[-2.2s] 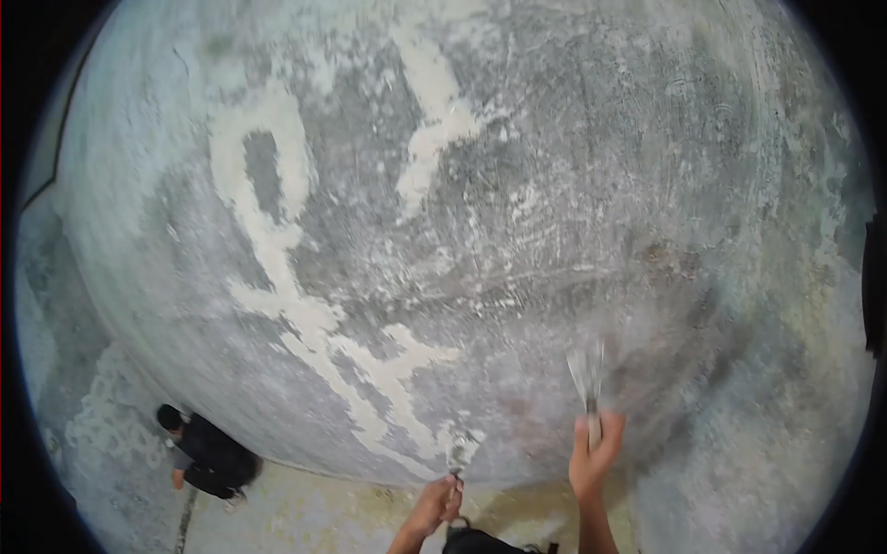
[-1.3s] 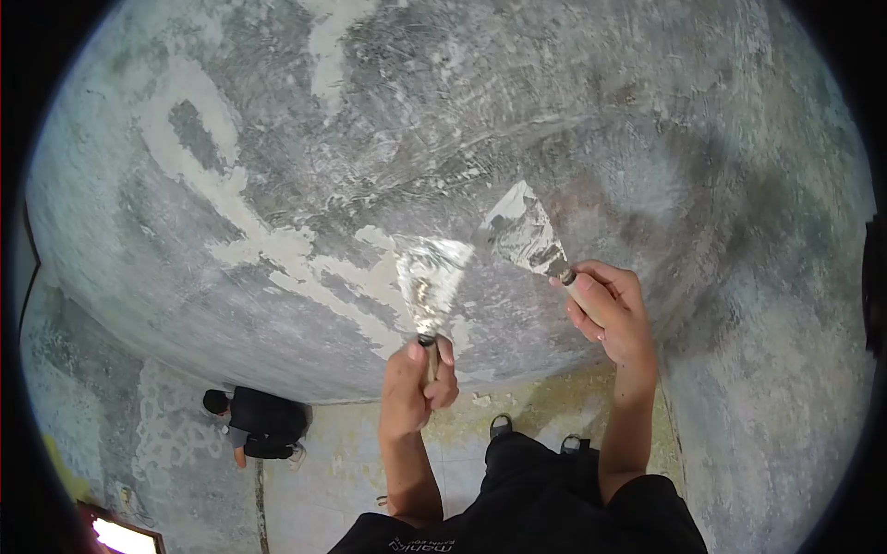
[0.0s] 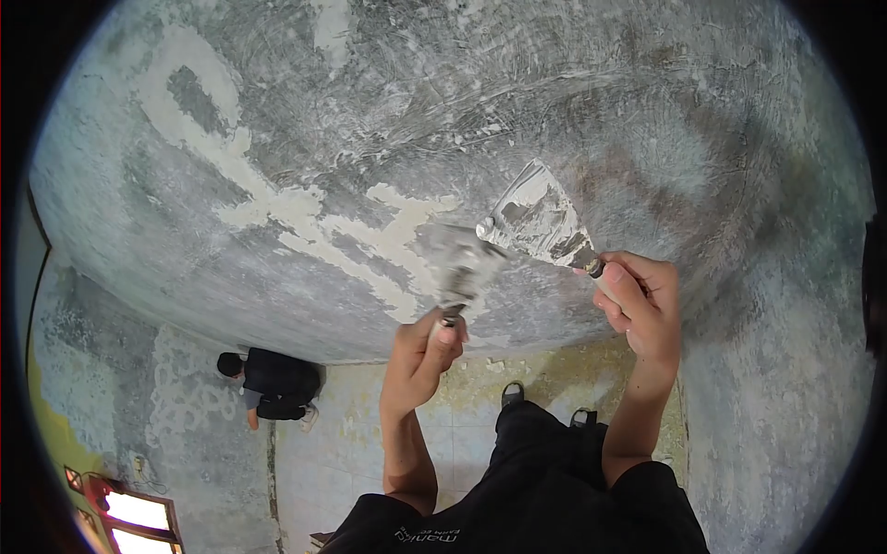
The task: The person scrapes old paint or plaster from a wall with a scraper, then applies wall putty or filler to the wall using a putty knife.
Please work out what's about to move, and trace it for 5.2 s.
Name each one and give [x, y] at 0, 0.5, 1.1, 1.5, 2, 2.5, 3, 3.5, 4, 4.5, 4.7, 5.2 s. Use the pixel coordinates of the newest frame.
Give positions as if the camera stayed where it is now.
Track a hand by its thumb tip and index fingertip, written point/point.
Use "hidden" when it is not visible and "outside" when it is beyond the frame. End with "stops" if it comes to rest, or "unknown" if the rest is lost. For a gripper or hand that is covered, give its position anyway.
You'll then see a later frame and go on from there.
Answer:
putty knife with wooden handle: [456, 294] [476, 329] [422, 335] [428, 338] [424, 342] [428, 343] [433, 344] [431, 342] [385, 336] [385, 336] [392, 321] [409, 317]
putty knife with pale wooden handle: [571, 248] [600, 237] outside outside outside outside outside outside [441, 14] [482, 271] [504, 266] [562, 256]
left hand: [448, 325]/[461, 340] [468, 352]/[487, 365] [419, 354]/[437, 363] [427, 358]/[446, 368] [421, 362]/[441, 373] [424, 362]/[445, 373] [429, 362]/[447, 373] [428, 362]/[447, 373] [382, 359]/[405, 368] [369, 367]/[406, 382] [373, 355]/[409, 376] [388, 351]/[416, 375]
right hand: [607, 266]/[585, 270] [613, 262]/[613, 249] outside outside outside outside outside outside [493, 19]/[476, 65] [522, 274]/[501, 319] [543, 271]/[523, 317] [610, 257]/[586, 308]

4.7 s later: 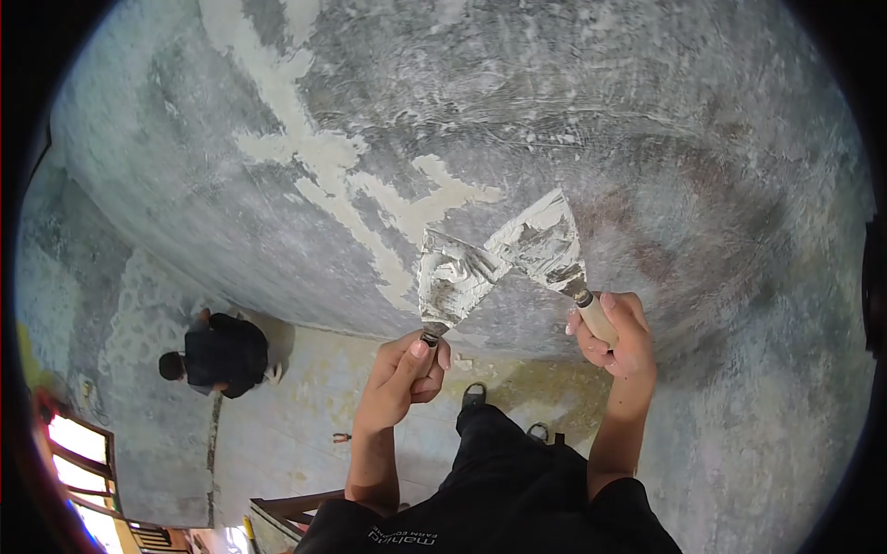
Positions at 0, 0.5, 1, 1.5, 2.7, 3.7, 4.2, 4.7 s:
putty knife with wooden handle: [442, 305] [470, 305] [492, 302] [480, 258] [530, 327] [382, 340] [356, 345] [391, 339]
putty knife with pale wooden handle: [568, 276] [628, 281] [619, 308] [578, 339] [619, 305] [650, 265] [646, 261] [664, 78]
left hand: [416, 338]/[444, 366] [445, 338]/[459, 368] [465, 328]/[469, 362] [465, 301]/[478, 330] [511, 352]/[496, 361] [384, 356]/[398, 367] [358, 359]/[373, 372] [392, 356]/[404, 367]
right hand: [607, 290]/[572, 328] [669, 294]/[633, 334] [659, 324]/[626, 354] [626, 337]/[612, 368] [656, 314]/[627, 351] [670, 296]/[668, 284] [667, 291]/[666, 284] [714, 92]/[726, 82]

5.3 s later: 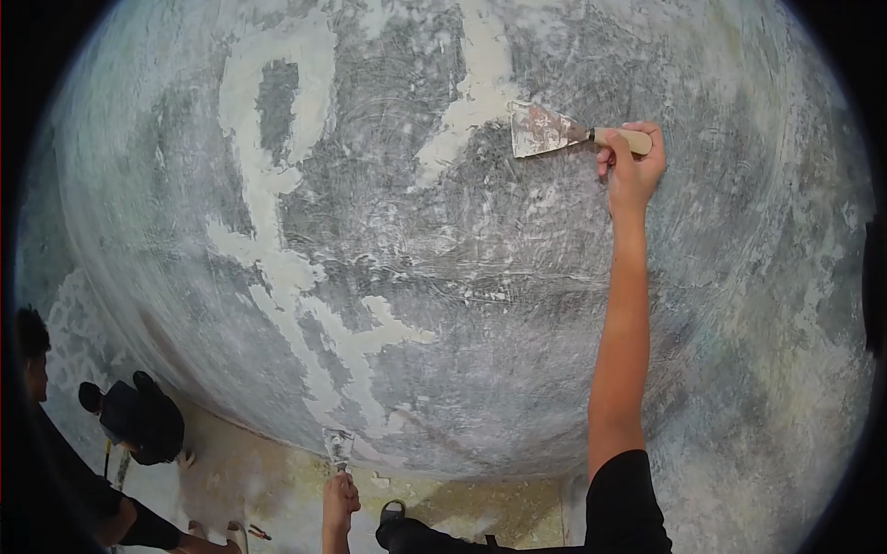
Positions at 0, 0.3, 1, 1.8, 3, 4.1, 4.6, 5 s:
putty knife with wooden handle: [341, 460] [348, 450] [347, 453] [354, 452] [321, 380] [387, 399] [387, 406] [391, 399]
putty knife with pale wooden handle: [574, 134] [566, 123] [604, 121] [586, 129] [549, 290] [493, 369] [503, 382] [473, 421]
left hand: [343, 473]/[351, 482] [348, 466]/[357, 475] [348, 469]/[356, 476] [354, 465]/[363, 475] [314, 405]/[333, 425] [364, 428]/[382, 451] stops
right hand: [612, 129]/[627, 128] [608, 121]/[624, 120] [640, 127]/[652, 129] [624, 128]/[612, 121] [567, 315]/[573, 299] [535, 394]/[499, 393] [543, 401]/[514, 396] [519, 427]/[502, 419]

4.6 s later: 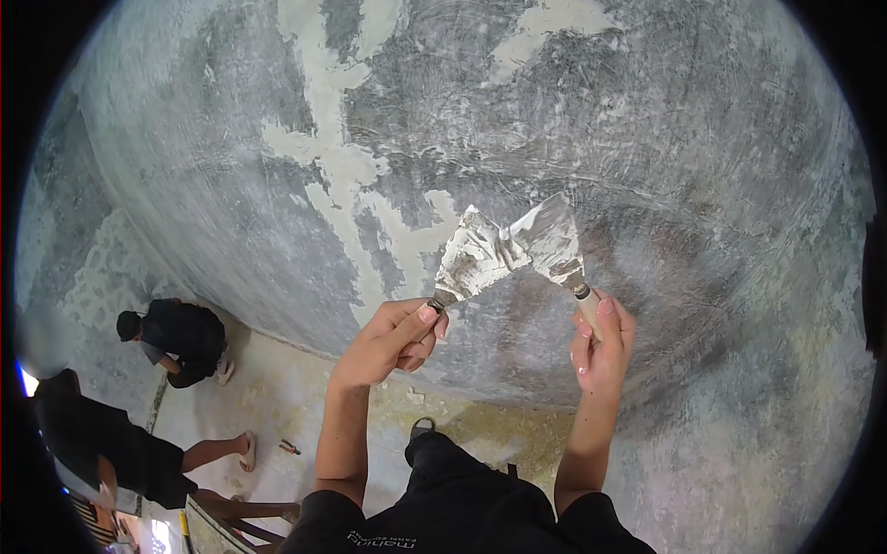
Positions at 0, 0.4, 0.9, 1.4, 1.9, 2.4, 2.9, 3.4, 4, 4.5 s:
putty knife with wooden handle: [455, 281] [460, 273] [475, 290] [466, 348] [430, 342] [438, 342] [446, 341] [456, 334] [456, 324] [468, 306]
putty knife with pale wooden handle: [570, 273] [536, 311] [580, 279] [663, 212] [670, 71] [665, 53] [653, 35] [641, 33] [701, 82] [554, 380]
left hand: [429, 303]/[438, 338] [432, 300]/[442, 332] [464, 315]/[464, 333] [451, 364]/[454, 381] [418, 356]/[425, 373] [427, 357]/[432, 372] [435, 356]/[441, 372] [443, 348]/[450, 365] [444, 338]/[451, 356] [453, 325]/[465, 349]
right hand: [608, 297]/[578, 291] [582, 322]/[564, 313] [620, 301]/[594, 298] [684, 245]/[683, 225] [698, 82]/[694, 79] [694, 64]/[692, 63] [680, 42]/[680, 43] [670, 45]/[673, 45] [723, 94]/[725, 94] [560, 390]/[545, 408]

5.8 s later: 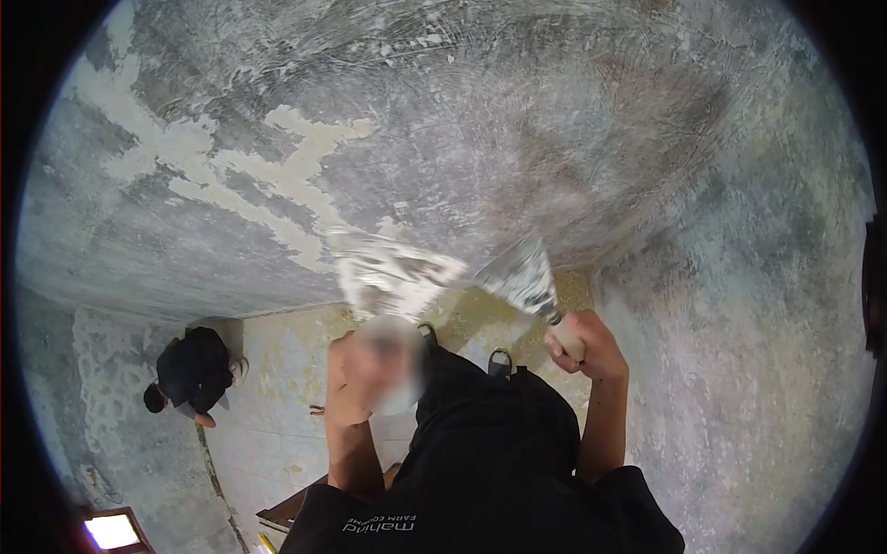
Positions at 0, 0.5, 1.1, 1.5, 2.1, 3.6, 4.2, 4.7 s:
putty knife with wooden handle: [389, 301] [426, 317] [482, 352] [385, 320] [301, 330] [316, 330] stops
putty knife with pale wooden handle: [541, 301] [564, 297] [548, 318] [631, 237] hidden hidden hidden hidden
left hand: [367, 351]/[401, 365] [408, 349]/[427, 374] [465, 374]/[450, 371] [387, 338]/[384, 340] [308, 340]/[324, 337] [320, 338]/[336, 338] stops
right hand: [569, 311]/[558, 353] [587, 314]/[566, 329] [582, 336]/[561, 335] [652, 272]/[629, 260] unknown

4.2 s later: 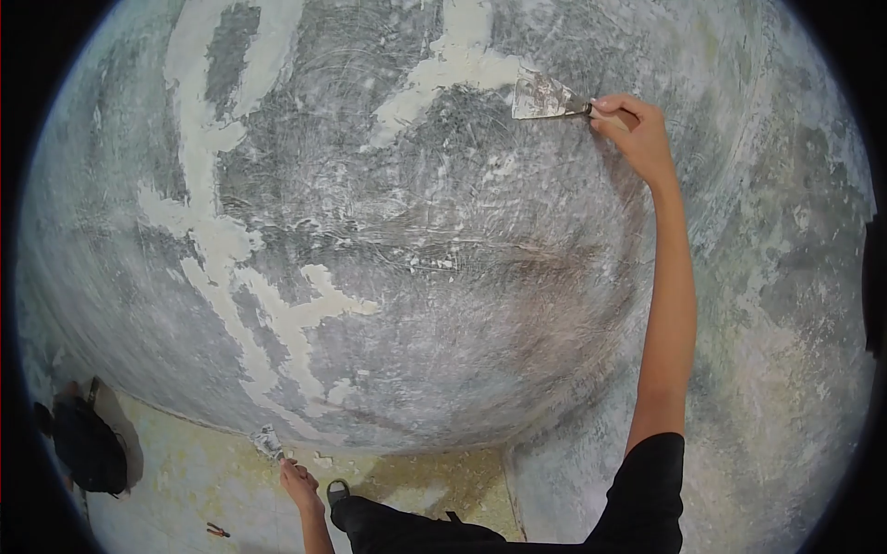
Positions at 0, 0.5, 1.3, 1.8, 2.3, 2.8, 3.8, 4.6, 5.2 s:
putty knife with wooden handle: [276, 453] [272, 452] [270, 449] [270, 451] [270, 447] [260, 464] [195, 409] [176, 385] [169, 380]
putty knife with pale wooden handle: [571, 105] [593, 106] [569, 88] [583, 87] [500, 75] [599, 391] [240, 252] [253, 274] [141, 255]
left hand: [281, 459]/[296, 463] [277, 458]/[290, 461] [274, 457]/[287, 461] [275, 460]/[289, 464] [274, 454]/[287, 458] [266, 470]/[279, 473] [195, 418]/[204, 428] [176, 392]/[186, 401] [170, 388]/[178, 397]
right hand: [601, 123]/[605, 110] [620, 122]/[620, 111] [599, 108]/[600, 93] [605, 107]/[610, 98] [528, 95]/[534, 83] [595, 396]/[587, 393] [240, 263]/[247, 251] [237, 289]/[259, 285] [158, 236]/[161, 251]

